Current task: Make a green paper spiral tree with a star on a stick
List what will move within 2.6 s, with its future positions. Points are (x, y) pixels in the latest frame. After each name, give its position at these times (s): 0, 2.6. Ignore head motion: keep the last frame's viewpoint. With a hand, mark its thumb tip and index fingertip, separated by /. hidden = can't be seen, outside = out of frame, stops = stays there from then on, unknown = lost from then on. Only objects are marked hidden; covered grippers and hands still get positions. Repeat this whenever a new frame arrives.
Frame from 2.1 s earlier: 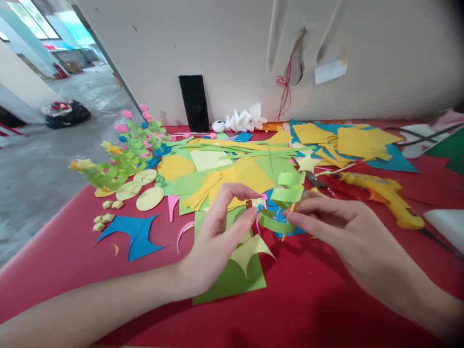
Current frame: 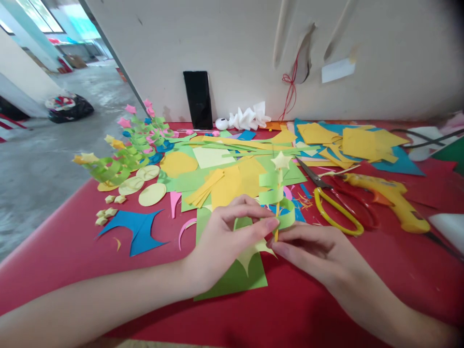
green paper spiral tree with star on a stick: (278, 191) (266, 196)
left hand: (277, 220)/(280, 224) (269, 223)/(268, 230)
right hand: (272, 242)/(271, 254) (386, 194)/(390, 192)

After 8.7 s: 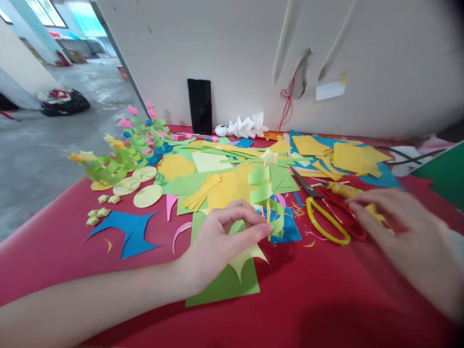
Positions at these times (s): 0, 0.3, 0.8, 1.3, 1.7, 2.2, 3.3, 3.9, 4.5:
green paper spiral tree with star on a stick: (266, 191) (273, 193) (280, 192) (279, 197) (279, 196) (279, 196) (267, 208) (265, 210) (271, 197)
left hand: (272, 226)/(266, 238) (281, 235)/(276, 246) (282, 239)/(272, 241) (283, 244)/(278, 245) (283, 238)/(266, 241) (276, 231)/(262, 236) (284, 238)/(251, 182) (281, 238)/(260, 191) (272, 231)/(251, 183)
right hand: (360, 208)/(348, 205) (274, 251)/(264, 253) (276, 247)/(278, 256) (280, 247)/(276, 250) (281, 245)/(284, 253) (281, 252)/(285, 260) (277, 258)/(274, 261) (276, 264)/(277, 272) (282, 251)/(286, 261)

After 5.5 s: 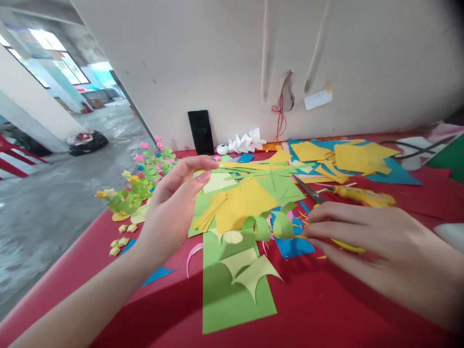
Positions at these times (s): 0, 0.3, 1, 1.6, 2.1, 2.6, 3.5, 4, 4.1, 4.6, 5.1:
green paper spiral tree with star on a stick: (267, 227) (265, 233) (278, 186) (274, 209) (265, 223) (264, 224) (262, 223) (261, 225) (261, 225) (267, 219) (275, 210)
left hand: (205, 173)/(215, 169) (236, 212)/(248, 212) (281, 247)/(283, 250) (273, 238)/(269, 228) (275, 246)/(280, 246) (276, 245)/(286, 235) (273, 244)/(278, 258) (274, 246)/(284, 252) (275, 245)/(286, 243) (287, 265)/(289, 250) (284, 253)/(289, 242)
right hand: (322, 234)/(305, 239) (318, 238)/(301, 246) (296, 230)/(293, 232) (277, 258)/(282, 267) (277, 267)/(273, 276) (277, 269)/(278, 282) (279, 268)/(272, 273) (279, 269)/(270, 273) (280, 270)/(269, 274) (283, 266)/(282, 277) (280, 260)/(276, 264)

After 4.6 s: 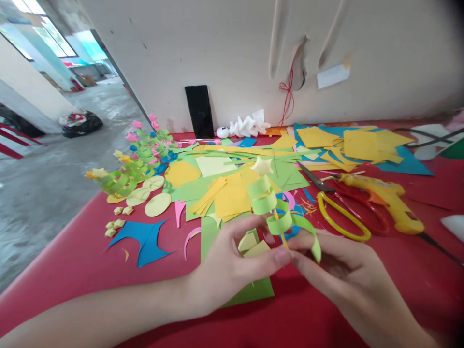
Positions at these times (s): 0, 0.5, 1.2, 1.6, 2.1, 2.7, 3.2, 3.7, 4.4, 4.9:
green paper spiral tree with star on a stick: (270, 204) (279, 194) (282, 203) (289, 214) (289, 216) (285, 215) (284, 205) (295, 217) (290, 214) (285, 199)
left hand: (291, 252)/(294, 237) (287, 240)/(294, 228) (289, 246)/(295, 256) (295, 252)/(319, 263) (297, 257)/(323, 266) (295, 259)/(326, 270) (286, 245)/(293, 246) (295, 258)/(302, 259) (291, 250)/(296, 254) (287, 242)/(295, 248)
right hand: (286, 253)/(284, 263) (282, 246)/(278, 250) (293, 242)/(290, 256) (291, 235)/(306, 271) (293, 234)/(308, 274) (290, 238)/(303, 277) (300, 228)/(323, 266) (305, 217)/(308, 217) (312, 207)/(302, 212) (282, 229)/(269, 213)

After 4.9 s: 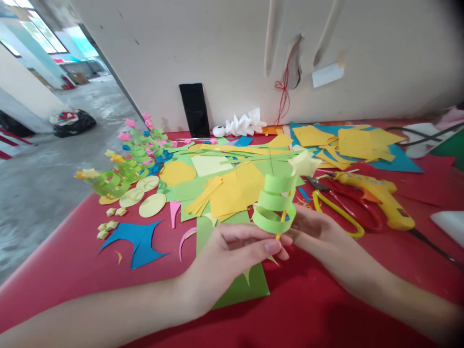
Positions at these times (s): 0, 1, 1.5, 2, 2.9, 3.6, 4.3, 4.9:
green paper spiral tree with star on a stick: (279, 198) (256, 182) (266, 193) (226, 198) (187, 272) (185, 266) (241, 274) (250, 231)
pale yellow paper circle: (152, 205) (152, 205) (152, 205) (152, 205) (149, 208) (143, 192) (284, 249) (304, 281)
left hand: (281, 241)/(289, 247) (261, 215)/(264, 220) (263, 218)/(265, 220) (220, 232)/(226, 235) (181, 317)/(195, 310) (180, 314)/(188, 311) (239, 321)/(243, 321) (251, 267)/(252, 268)
right hand: (277, 228)/(264, 213) (267, 292)/(258, 298) (155, 297)/(154, 289) outside (147, 212)/(148, 203) (147, 182)/(151, 178) (307, 252)/(296, 256) (322, 272)/(317, 272)

